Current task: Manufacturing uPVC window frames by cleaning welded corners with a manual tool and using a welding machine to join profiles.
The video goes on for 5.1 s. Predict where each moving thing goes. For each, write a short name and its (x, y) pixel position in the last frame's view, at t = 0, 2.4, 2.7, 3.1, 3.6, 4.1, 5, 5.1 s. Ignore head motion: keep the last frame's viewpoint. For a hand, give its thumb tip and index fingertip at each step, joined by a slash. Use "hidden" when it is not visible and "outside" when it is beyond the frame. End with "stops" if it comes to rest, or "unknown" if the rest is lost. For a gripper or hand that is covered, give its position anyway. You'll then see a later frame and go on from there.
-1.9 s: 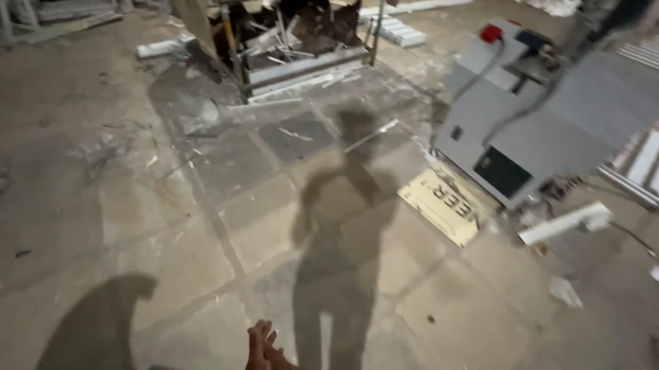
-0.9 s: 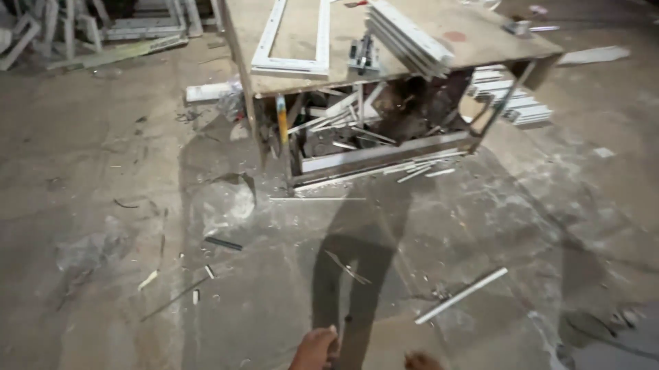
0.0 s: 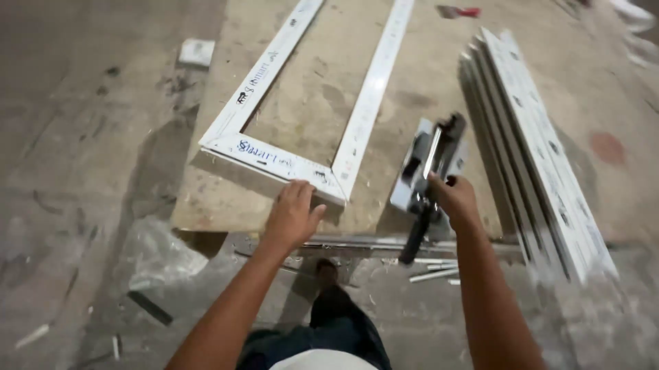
white uPVC window frame: (314, 87) (304, 74) (304, 74) (304, 74) (304, 74) (320, 70) (343, 57) (336, 70)
manual corner cleaning tool with black lever: (430, 170) (312, 135) (331, 173) (319, 153) (313, 150) (448, 176) (463, 190) (464, 195)
left hand: (323, 207)/(311, 188) (292, 124)/(303, 133) (299, 130)/(308, 138) (291, 120)/(305, 137) (286, 130)/(293, 147) (364, 156)/(336, 138) (277, 63)/(312, 64) (277, 71)/(311, 79)

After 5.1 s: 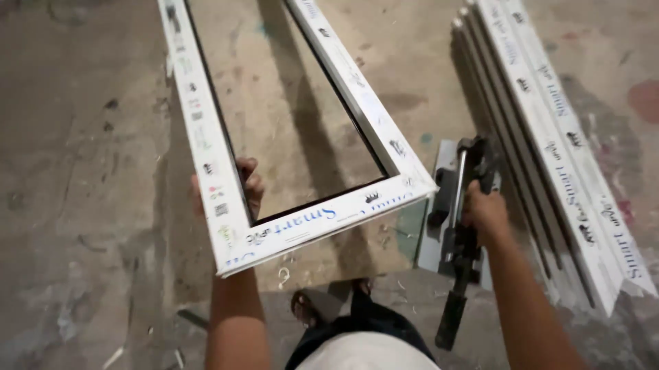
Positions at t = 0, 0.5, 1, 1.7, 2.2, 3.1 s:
white uPVC window frame: (280, 118) (295, 145) (260, 139) (253, 80) stops
manual corner cleaning tool with black lever: (460, 214) (453, 220) (307, 271) (283, 210) (227, 193) (281, 183)
left hand: (192, 175)/(237, 163) (272, 228)/(269, 246) (249, 241)/(255, 248) (291, 170)/(287, 188) (281, 169)/(282, 187) (277, 166)/(278, 184)
right hand: (471, 183)/(468, 204) (468, 192)/(468, 213) (328, 253)/(325, 268) (227, 286)/(261, 281) (136, 149)/(162, 139) (219, 332)/(253, 340)

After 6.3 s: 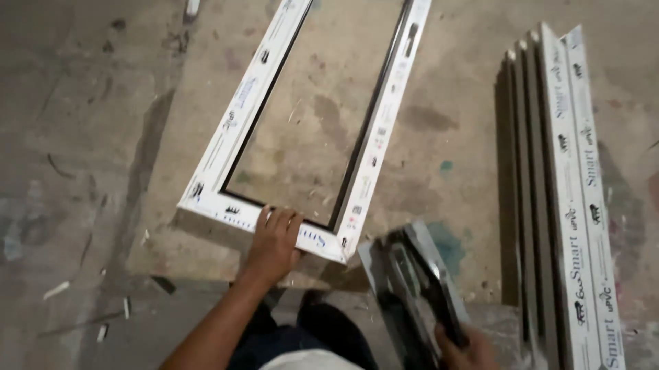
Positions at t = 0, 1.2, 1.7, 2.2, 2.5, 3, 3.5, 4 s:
white uPVC window frame: (319, 108) (292, 107) (292, 107) (292, 107) (292, 107) (292, 107) (329, 81) (301, 62)
manual corner cleaning tool with black lever: (414, 293) (300, 212) (303, 198) (325, 208) (303, 187) (310, 207) (453, 233) (452, 234)
left hand: (296, 248)/(298, 215) (284, 182)/(298, 204) (284, 185)/(295, 199) (282, 185)/(295, 198) (269, 178)/(290, 198) (274, 193)/(279, 202) (379, 183)/(344, 159) (358, 17)/(357, 28)
right hand: (447, 347)/(447, 354) (430, 334)/(440, 299) unknown

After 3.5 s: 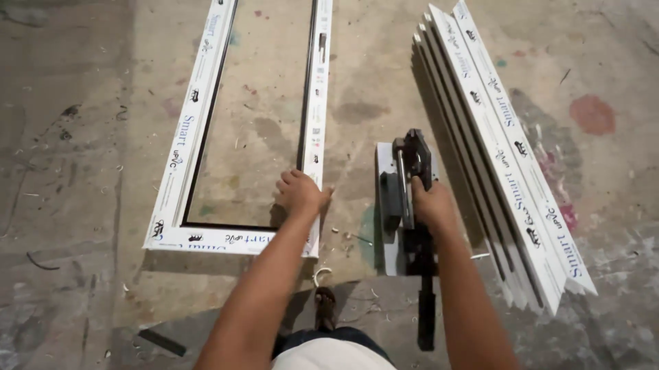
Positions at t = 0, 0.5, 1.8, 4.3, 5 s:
white uPVC window frame: (257, 108) (222, 98) (295, 152) (291, 111) (291, 111)
manual corner cleaning tool with black lever: (408, 208) (410, 209) (430, 305) (345, 227) (337, 230)
left hand: (328, 183)/(291, 172) (241, 48)/(249, 57) (283, 242)/(270, 250) (313, 190)/(327, 207) (299, 197)/(312, 207)
right hand: (409, 178)/(412, 196) (412, 174)/(418, 186) (451, 294)/(453, 328) outside (348, 217)/(346, 230)

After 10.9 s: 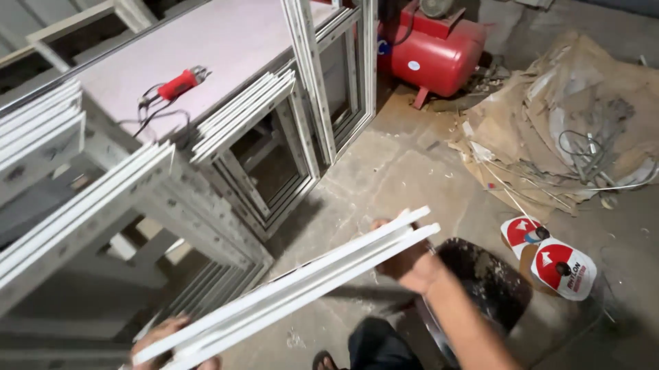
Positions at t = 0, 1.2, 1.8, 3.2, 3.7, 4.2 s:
white uPVC window frame: (293, 288) outside outside hidden hidden hidden
right hand: (401, 213)/(376, 229) outside outside unknown

